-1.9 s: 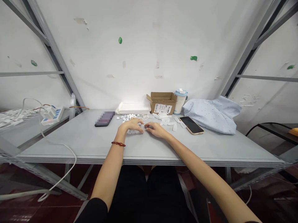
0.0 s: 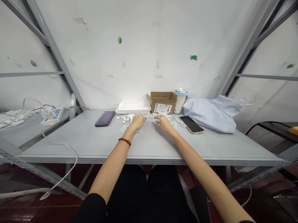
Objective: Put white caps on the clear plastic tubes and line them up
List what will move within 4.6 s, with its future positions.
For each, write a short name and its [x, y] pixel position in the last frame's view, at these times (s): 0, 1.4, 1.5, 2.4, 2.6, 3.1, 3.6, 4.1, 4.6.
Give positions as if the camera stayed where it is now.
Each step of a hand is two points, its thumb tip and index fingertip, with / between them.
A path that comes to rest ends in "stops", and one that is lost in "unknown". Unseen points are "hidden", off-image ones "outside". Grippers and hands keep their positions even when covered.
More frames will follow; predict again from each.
clear plastic tube: hidden [155, 123] [155, 123] [151, 117] stops
left hand: [143, 122]/[147, 119] [142, 119]/[145, 118] [143, 117]/[145, 116] [148, 114]/[147, 112] [151, 116]/[150, 114] [152, 115]/[151, 115] [153, 116]/[151, 116] stops

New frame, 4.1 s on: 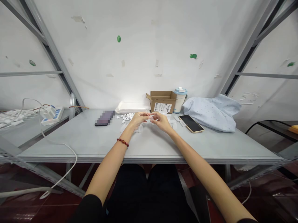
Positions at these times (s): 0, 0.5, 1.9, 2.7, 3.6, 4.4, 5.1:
clear plastic tube: [151, 116] [151, 116] [152, 119] [145, 127] stops
left hand: [152, 117]/[151, 116] [152, 116]/[151, 117] [154, 122]/[154, 118] [146, 132]/[147, 125] [144, 132]/[146, 126] [138, 119]/[143, 116] [138, 115]/[142, 111]
right hand: [151, 121]/[150, 115] [150, 120]/[151, 117] [152, 119]/[154, 119] [148, 127]/[146, 127] [148, 128]/[146, 128] [155, 119]/[150, 117] [155, 118]/[153, 117]

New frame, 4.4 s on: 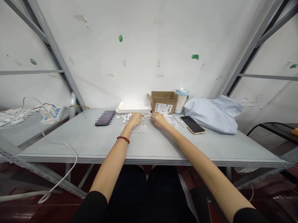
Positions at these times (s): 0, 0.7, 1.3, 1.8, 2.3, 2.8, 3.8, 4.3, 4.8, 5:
small white cap: hidden [141, 112] [145, 114] [146, 114] [147, 115] [148, 116] [148, 115] hidden hidden hidden
left hand: [139, 119]/[144, 116] [139, 115]/[143, 111] [145, 114]/[146, 115] [146, 113]/[147, 115] [149, 115]/[147, 114] [149, 114]/[148, 117] [150, 114]/[148, 116] [149, 114]/[148, 116] [153, 122]/[152, 111] [153, 123]/[152, 112]

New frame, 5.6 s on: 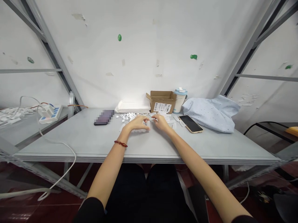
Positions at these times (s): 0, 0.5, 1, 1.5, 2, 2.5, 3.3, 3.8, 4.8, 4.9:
left hand: [150, 130]/[150, 121] [149, 133]/[149, 125] [150, 129]/[149, 124] [149, 117]/[149, 119] [149, 117]/[148, 118] [149, 118]/[149, 119] [148, 117]/[148, 117] [148, 116]/[149, 116] [148, 118]/[153, 116] [148, 118]/[153, 116]
right hand: [154, 120]/[150, 119] [152, 123]/[150, 121] [155, 119]/[152, 119] [149, 118]/[151, 117] [165, 119]/[168, 120] unknown

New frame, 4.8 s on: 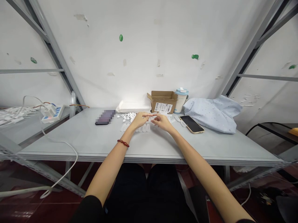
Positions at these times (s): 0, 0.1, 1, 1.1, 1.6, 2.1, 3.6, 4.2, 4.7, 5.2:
clear plastic tube: [152, 117] [152, 117] [153, 116] [153, 118] [153, 120] [153, 125] [152, 127] stops
left hand: [148, 118]/[154, 116] [149, 118]/[154, 116] [154, 119]/[154, 114] [155, 122]/[155, 115] [155, 125]/[155, 117] [153, 130]/[155, 121] [152, 133]/[153, 124] [141, 116]/[146, 114] [146, 120]/[149, 119] [143, 115]/[146, 112]
right hand: [152, 121]/[150, 117] [152, 120]/[151, 117] [154, 118]/[152, 116] [154, 118]/[153, 116] [153, 119]/[153, 120] [155, 121]/[155, 125] [153, 125]/[153, 126] [157, 119]/[156, 115] [156, 120]/[155, 119] [158, 119]/[156, 118]

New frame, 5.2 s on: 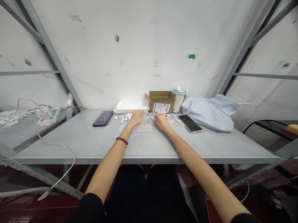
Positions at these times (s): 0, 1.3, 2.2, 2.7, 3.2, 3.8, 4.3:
left hand: [141, 116]/[145, 112] [144, 116]/[148, 117] [147, 115]/[145, 118] [147, 115]/[147, 115] stops
right hand: [156, 119]/[155, 118] [155, 116]/[155, 115] [152, 118]/[152, 116] stops

